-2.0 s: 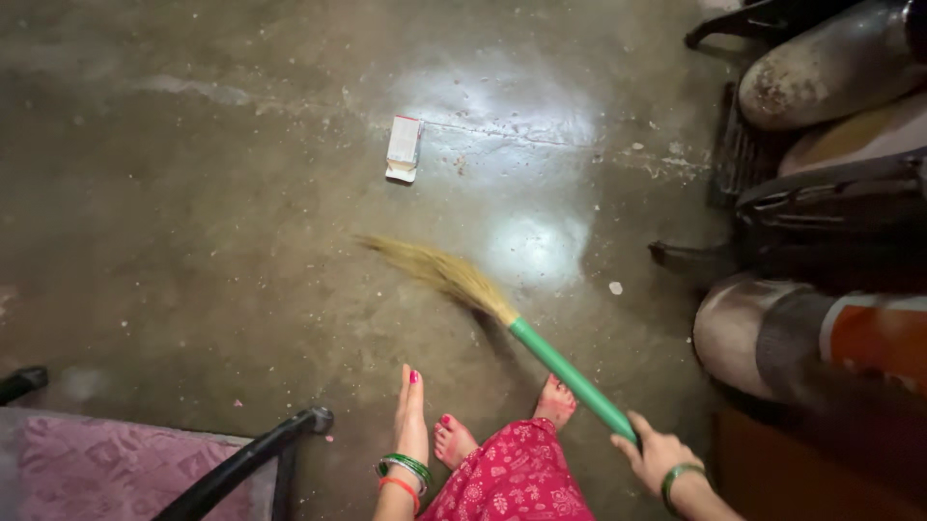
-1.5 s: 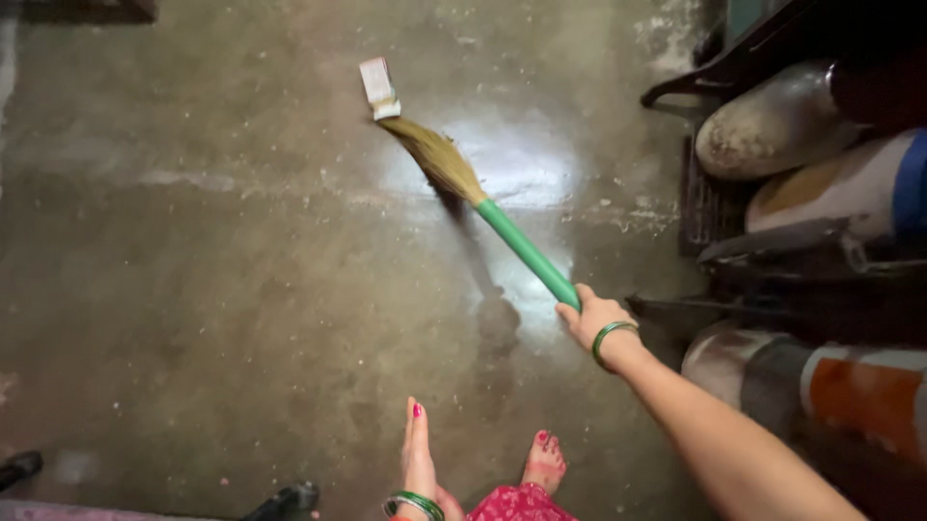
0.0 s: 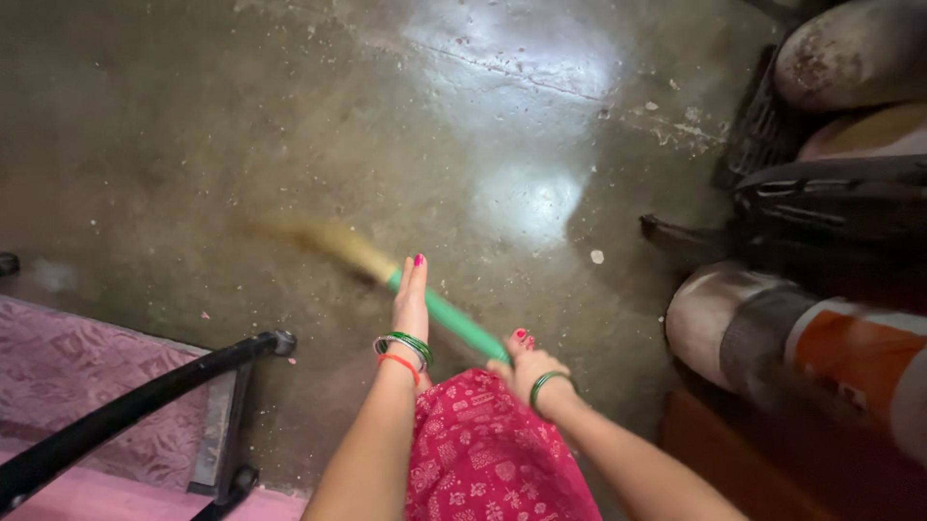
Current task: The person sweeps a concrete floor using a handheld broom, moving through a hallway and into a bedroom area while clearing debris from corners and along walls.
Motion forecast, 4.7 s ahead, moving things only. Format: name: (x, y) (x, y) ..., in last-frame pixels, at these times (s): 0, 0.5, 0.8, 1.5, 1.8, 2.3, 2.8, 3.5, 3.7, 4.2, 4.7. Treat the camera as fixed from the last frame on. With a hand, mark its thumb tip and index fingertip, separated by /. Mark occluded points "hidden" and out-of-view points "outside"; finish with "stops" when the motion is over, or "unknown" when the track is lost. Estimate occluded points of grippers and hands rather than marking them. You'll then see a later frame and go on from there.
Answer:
grass broom with green handle: (391, 278) (378, 256) (329, 309) (283, 330) (266, 272) (365, 192) (205, 304) (398, 190) (354, 291) (506, 253) (530, 282)
left hand: (417, 259)/(408, 256) (366, 286)/(365, 281) (319, 322)/(324, 316) unknown
right hand: (492, 362)/(509, 339) (502, 351)/(512, 316) (447, 354)/(459, 335) (406, 353)/(423, 332) (373, 340)/(399, 327) (428, 335)/(464, 342) (305, 346)/(333, 332) (436, 328)/(466, 334) (461, 395)/(490, 383) (581, 365)/(608, 369) (608, 413)/(630, 423)

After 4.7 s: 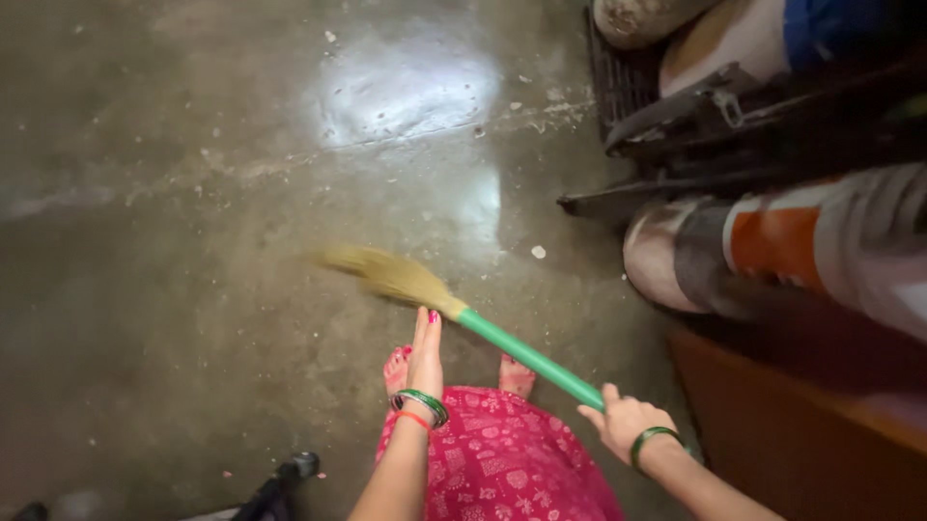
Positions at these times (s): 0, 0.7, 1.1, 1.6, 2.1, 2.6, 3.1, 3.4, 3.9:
grass broom with green handle: (469, 318) (435, 262) (729, 382) (753, 362) (733, 395) (663, 430) outside outside outside
brown wooden door: (804, 441) (804, 441) outside outside outside outside outside stops
left hand: (433, 317)/(421, 308) (394, 298)/(387, 282) (783, 410)/(760, 346) outside outside outside/(713, 488) outside outside outside
right hand: (584, 404)/(612, 400) (564, 387)/(582, 375) (865, 459)/(881, 441) (878, 448)/(925, 423) (798, 512)/(810, 502) outside outside outside outside

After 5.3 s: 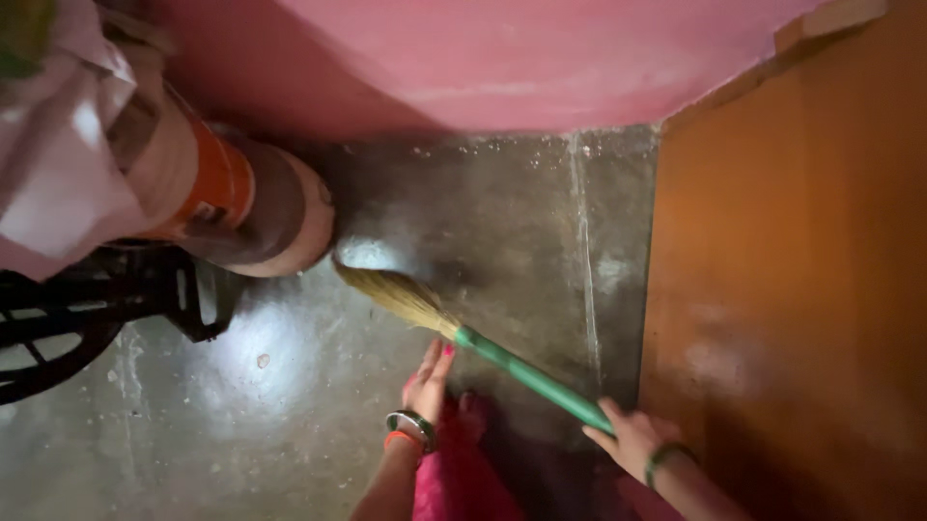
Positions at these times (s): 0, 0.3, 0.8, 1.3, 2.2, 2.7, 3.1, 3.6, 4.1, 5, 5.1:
grass broom with green handle: (469, 339) (459, 227) (339, 129) (411, 170) (427, 248) (452, 330) (432, 300) (428, 321) (417, 408) (432, 364) (439, 313)
left hand: (446, 352)/(433, 340) (393, 312)/(386, 303) (387, 262)/(384, 265) (384, 255)/(379, 259) (420, 358)/(415, 352) (398, 386)/(394, 377) (384, 430)/(380, 420) (378, 443)/(375, 430) (384, 445)/(380, 432) (395, 442)/(389, 430) (392, 439)/(386, 428)
right hand: (590, 429)/(605, 408) (599, 324)/(602, 282) (416, 172)/(416, 145) (500, 212)/(506, 190) (532, 283)/(531, 256) (588, 384)/(580, 351) (541, 360)/(544, 327) (545, 398)/(545, 366) (546, 460)/(541, 424) (550, 448)/(550, 412) (542, 420)/(547, 389)

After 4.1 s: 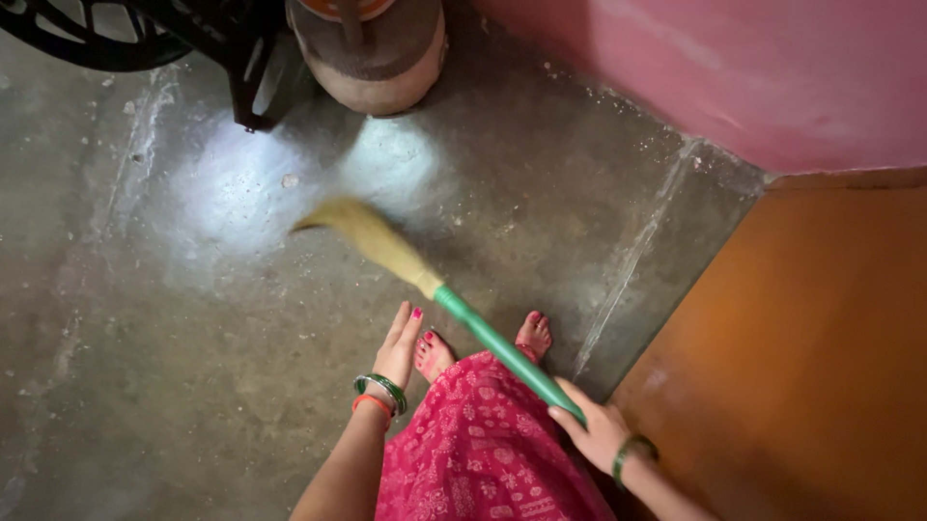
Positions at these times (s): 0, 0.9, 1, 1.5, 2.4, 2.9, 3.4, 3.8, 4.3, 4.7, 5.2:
grass broom with green handle: (449, 300) (475, 270) (509, 227) (421, 275) (398, 226) (355, 302) (616, 306) (470, 347) (686, 299) (537, 233) (447, 259)
left hand: (416, 314)/(404, 303) (419, 318)/(406, 306) (418, 314)/(405, 303) (393, 316)/(378, 304) (351, 308)/(332, 298) (370, 325)/(347, 316) (459, 344)/(431, 328) (493, 339)/(460, 319) (532, 303)/(503, 280) (505, 303)/(476, 283) (416, 334)/(395, 321)
right hand: (555, 405)/(559, 374) (551, 399)/(563, 369) (558, 372)/(572, 348) (529, 384)/(536, 346) (458, 336)/(471, 328) (458, 401)/(466, 379) (630, 416)/(624, 423) (532, 448)/(541, 436) (648, 394)/(635, 401) (568, 349)/(584, 340) (517, 373)/(533, 355)

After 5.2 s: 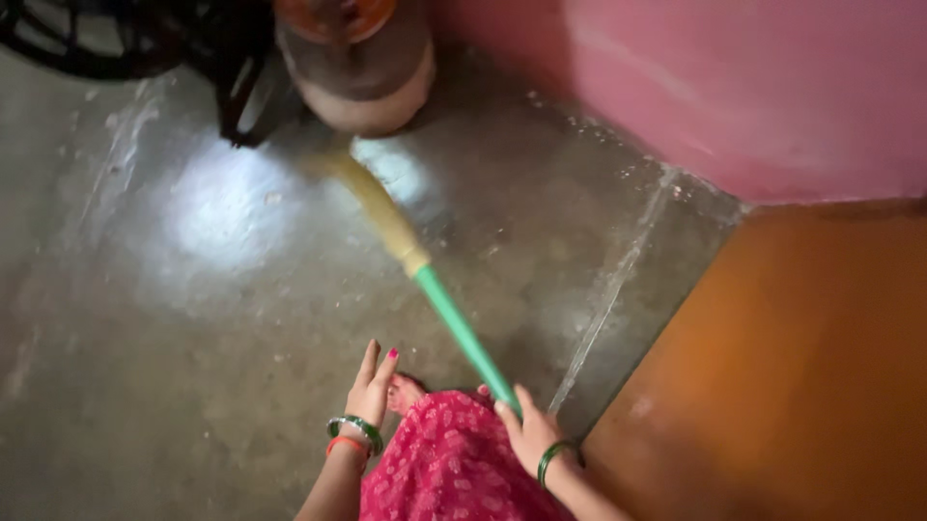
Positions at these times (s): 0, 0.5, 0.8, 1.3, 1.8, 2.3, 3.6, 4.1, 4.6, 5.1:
grass broom with green handle: (427, 278) (324, 317) (259, 292) (176, 312) (261, 331) (253, 317) (333, 342) (241, 400) (281, 405) (205, 461)
left hand: (393, 355)/(372, 341) (344, 360)/(331, 350) (254, 393)/(252, 388) (223, 408)/(224, 400) (270, 406)/(274, 412) (311, 395)/(306, 405) (342, 428)/(346, 427) (272, 479)/(283, 480) (289, 467)/(300, 462) (204, 491)/(225, 478)
right hand: (497, 396)/(513, 378) (402, 410)/(423, 388) (361, 394)/(385, 369) (285, 373)/(307, 367) (354, 370)/(372, 386) (360, 231)/(350, 204) (389, 257)/(381, 229) (331, 316)/(316, 284) (349, 337)/(343, 306) (302, 400)/(290, 364)

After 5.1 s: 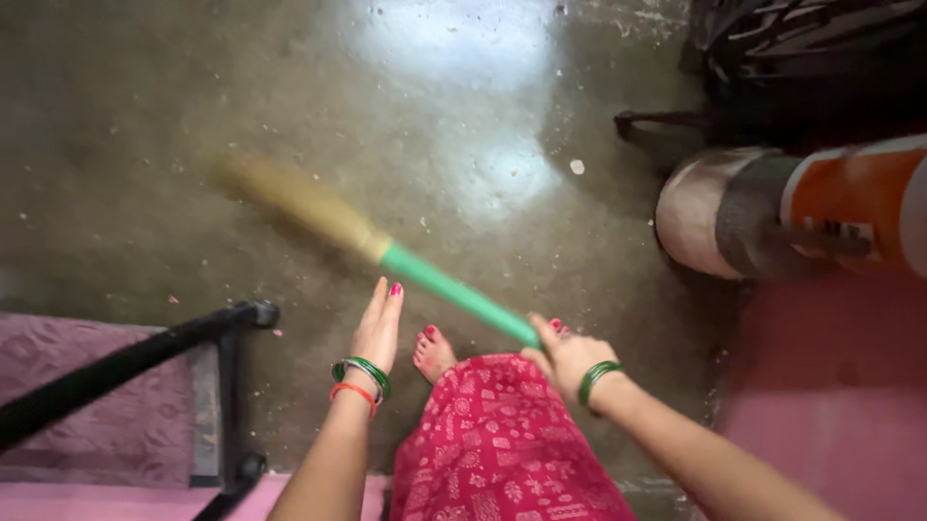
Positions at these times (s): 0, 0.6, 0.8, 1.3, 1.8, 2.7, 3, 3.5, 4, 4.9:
grass broom with green handle: (398, 259) (427, 183) (474, 127) (510, 185) outside (442, 113) outside (413, 207) outside outside
left hand: (397, 290)/(381, 281) (336, 257)/(322, 245) (330, 219)/(317, 206) (403, 181)/(385, 173) (410, 136)/(374, 122) (312, 120)/(320, 142) (297, 97)/(313, 127) (321, 107)/(340, 139) (253, 19)/(286, 63) outside/(443, 17)
right hand: (525, 350)/(533, 311) (512, 289)/(526, 260) (541, 258)/(560, 232) (606, 293)/(616, 263) (570, 116)/(589, 97) (376, 207)/(345, 230) (399, 116)/(372, 142) (332, 292)/(297, 310) (350, 82)/(325, 112) (517, 28)/(475, 53)

